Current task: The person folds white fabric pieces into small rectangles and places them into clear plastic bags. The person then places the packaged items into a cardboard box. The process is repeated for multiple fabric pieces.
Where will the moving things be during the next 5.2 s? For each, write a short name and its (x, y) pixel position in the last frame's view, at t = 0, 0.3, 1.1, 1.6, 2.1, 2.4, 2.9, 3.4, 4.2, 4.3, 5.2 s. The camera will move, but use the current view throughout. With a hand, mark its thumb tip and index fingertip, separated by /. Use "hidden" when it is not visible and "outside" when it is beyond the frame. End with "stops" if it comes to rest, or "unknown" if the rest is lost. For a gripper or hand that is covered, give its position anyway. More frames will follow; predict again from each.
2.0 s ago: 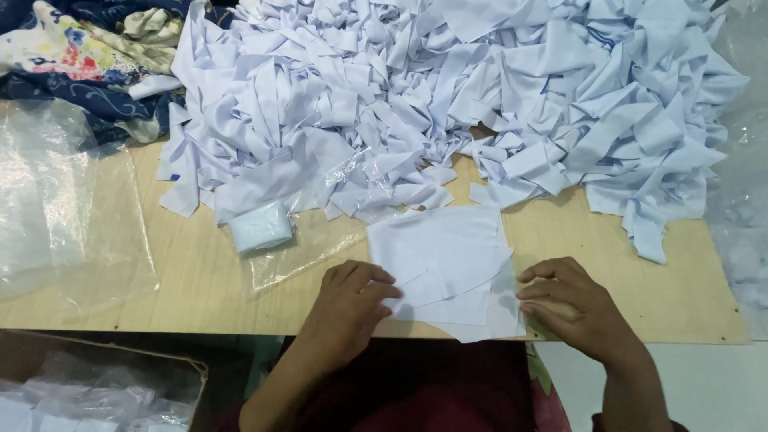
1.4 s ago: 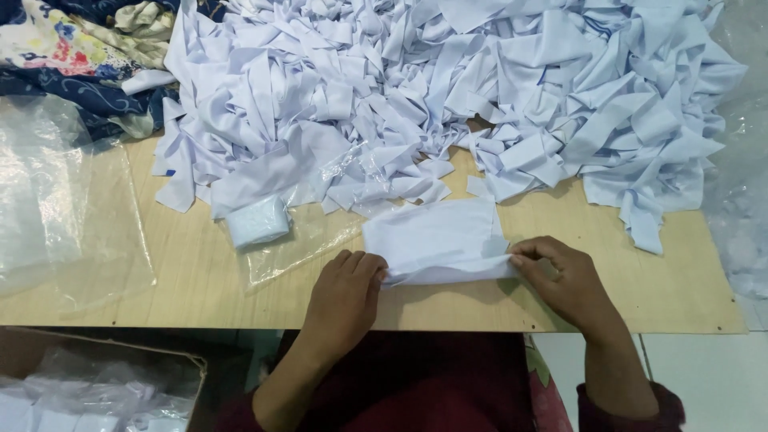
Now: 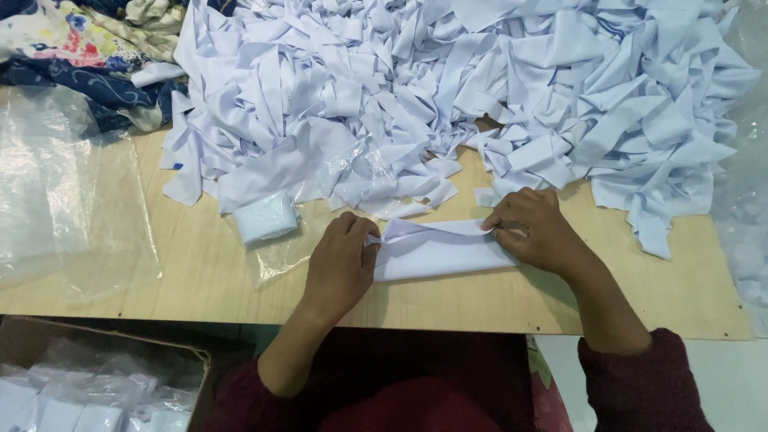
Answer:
white fabric piece: (442, 250) (441, 250) (444, 247) (439, 235) (431, 240) (431, 238) (432, 239) (437, 253) (453, 244) (449, 244) (466, 225)
left hand: (372, 246)/(374, 235) (366, 247)/(371, 244) (385, 252)/(383, 248) (378, 225)/(383, 211) (374, 271)/(368, 263) (375, 260)/(368, 256) (372, 250)/(366, 219) (373, 257)/(379, 254) (425, 263)/(440, 258) (425, 261)/(441, 257) (451, 230)/(431, 240)
right hand: (492, 232)/(490, 231) (484, 230)/(482, 208) (498, 225)/(493, 214) (491, 199)/(489, 191) (477, 234)/(479, 229) (479, 222)/(479, 220) (478, 222)/(473, 212) (492, 267)/(489, 258) (503, 222)/(491, 215) (482, 248)/(474, 238) (475, 239)/(475, 244)

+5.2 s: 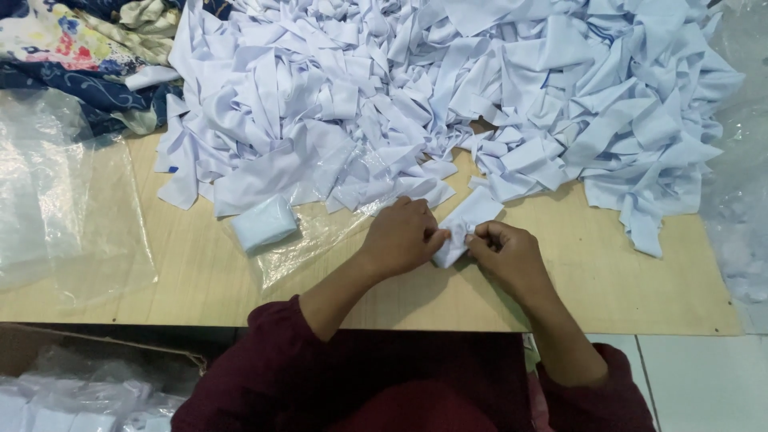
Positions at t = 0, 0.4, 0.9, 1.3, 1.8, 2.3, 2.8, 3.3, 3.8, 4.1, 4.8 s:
white fabric piece: (463, 226) (465, 221) (440, 155) (361, 135) (366, 149) (389, 150) (401, 163) (430, 140) (450, 132) (478, 118) (439, 172)
clear plastic bag containing folded fabric: (312, 223) (312, 223) (312, 223) (312, 223) (312, 223) (312, 223) (312, 223) (283, 218) (354, 196) (374, 194) (404, 204)
left hand: (449, 231)/(429, 241) (443, 222)/(423, 239) (393, 155)/(420, 204) (333, 110)/(387, 127) (364, 144)/(373, 125) (402, 162)/(396, 131) (400, 176)/(392, 130) (370, 170)/(360, 179) (429, 159)/(424, 173) (434, 157)/(437, 174) (402, 188)/(406, 180)
right hand: (472, 239)/(472, 244) (434, 265)/(447, 242) (453, 136)/(456, 125) (368, 174)/(362, 171) (373, 178)/(370, 170) (405, 149)/(404, 131) (413, 168)/(407, 151) (439, 124)/(443, 123) (458, 115)/(463, 113) (491, 104)/(497, 100) (449, 153)/(448, 144)

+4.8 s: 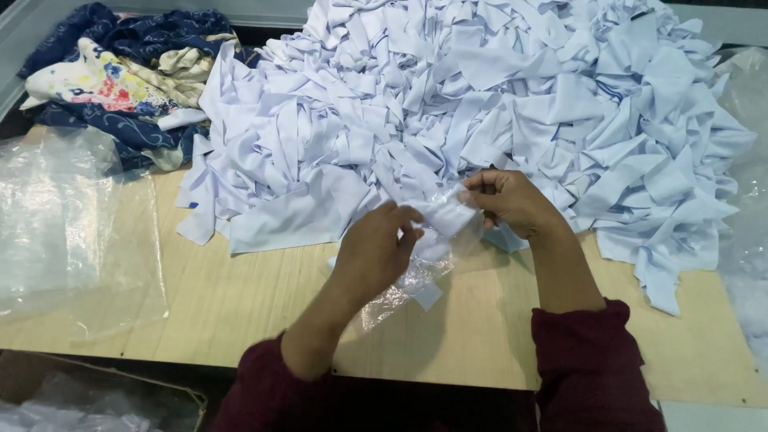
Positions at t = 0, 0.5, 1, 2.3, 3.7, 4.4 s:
white fabric piece: (452, 217) (442, 239) (429, 263) (421, 286) (361, 306) (349, 313)
clear plastic bag containing folded fabric: (419, 252) (396, 246) (384, 262) (361, 280) (334, 294) (340, 293)
left hand: (416, 232)/(420, 225) (411, 315)/(390, 275) (433, 332)/(410, 272) (442, 324)/(412, 271) (433, 337)/(395, 286) (334, 329)/(332, 312)
right hand: (463, 200)/(462, 191) (447, 222)/(442, 213) (436, 249)/(440, 244) (425, 261)/(423, 262) (408, 295)/(411, 307) (415, 302)/(407, 311)

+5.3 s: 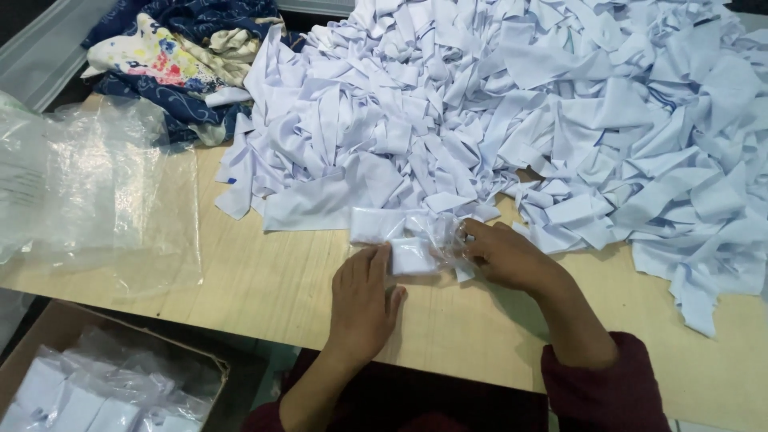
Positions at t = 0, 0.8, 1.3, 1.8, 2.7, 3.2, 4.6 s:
white fabric piece: (410, 257) (414, 253) (398, 258) (401, 259) (451, 246) (448, 249) (448, 231)
clear plastic bag containing folded fabric: (406, 241) (405, 235) (389, 243) (397, 238) (435, 234) (437, 232) (452, 207)
left hand: (401, 288)/(386, 247) (397, 289)/(400, 242) (440, 306)/(433, 257) (372, 236)/(367, 209) (427, 251)/(432, 201) (426, 249)/(440, 198) (439, 221)/(432, 181)
right hand: (487, 261)/(490, 267) (440, 253)/(444, 253) (436, 256)/(438, 261) (431, 258)/(451, 260) (469, 243)/(470, 223) (445, 254)/(450, 231) (515, 182)/(528, 160)

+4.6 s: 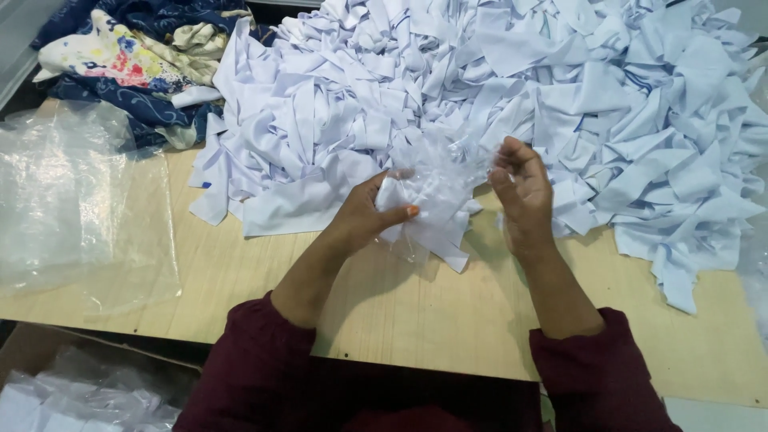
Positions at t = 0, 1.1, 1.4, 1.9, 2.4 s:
left hand: (420, 213)/(411, 173) (428, 237)/(429, 204) (425, 229)/(426, 206) (431, 235)/(431, 208) (429, 221)/(425, 199)
right hand: (494, 170)/(506, 146) (455, 198)/(457, 189) (452, 201)/(456, 191) (451, 198)/(459, 189) (444, 204)/(448, 193)

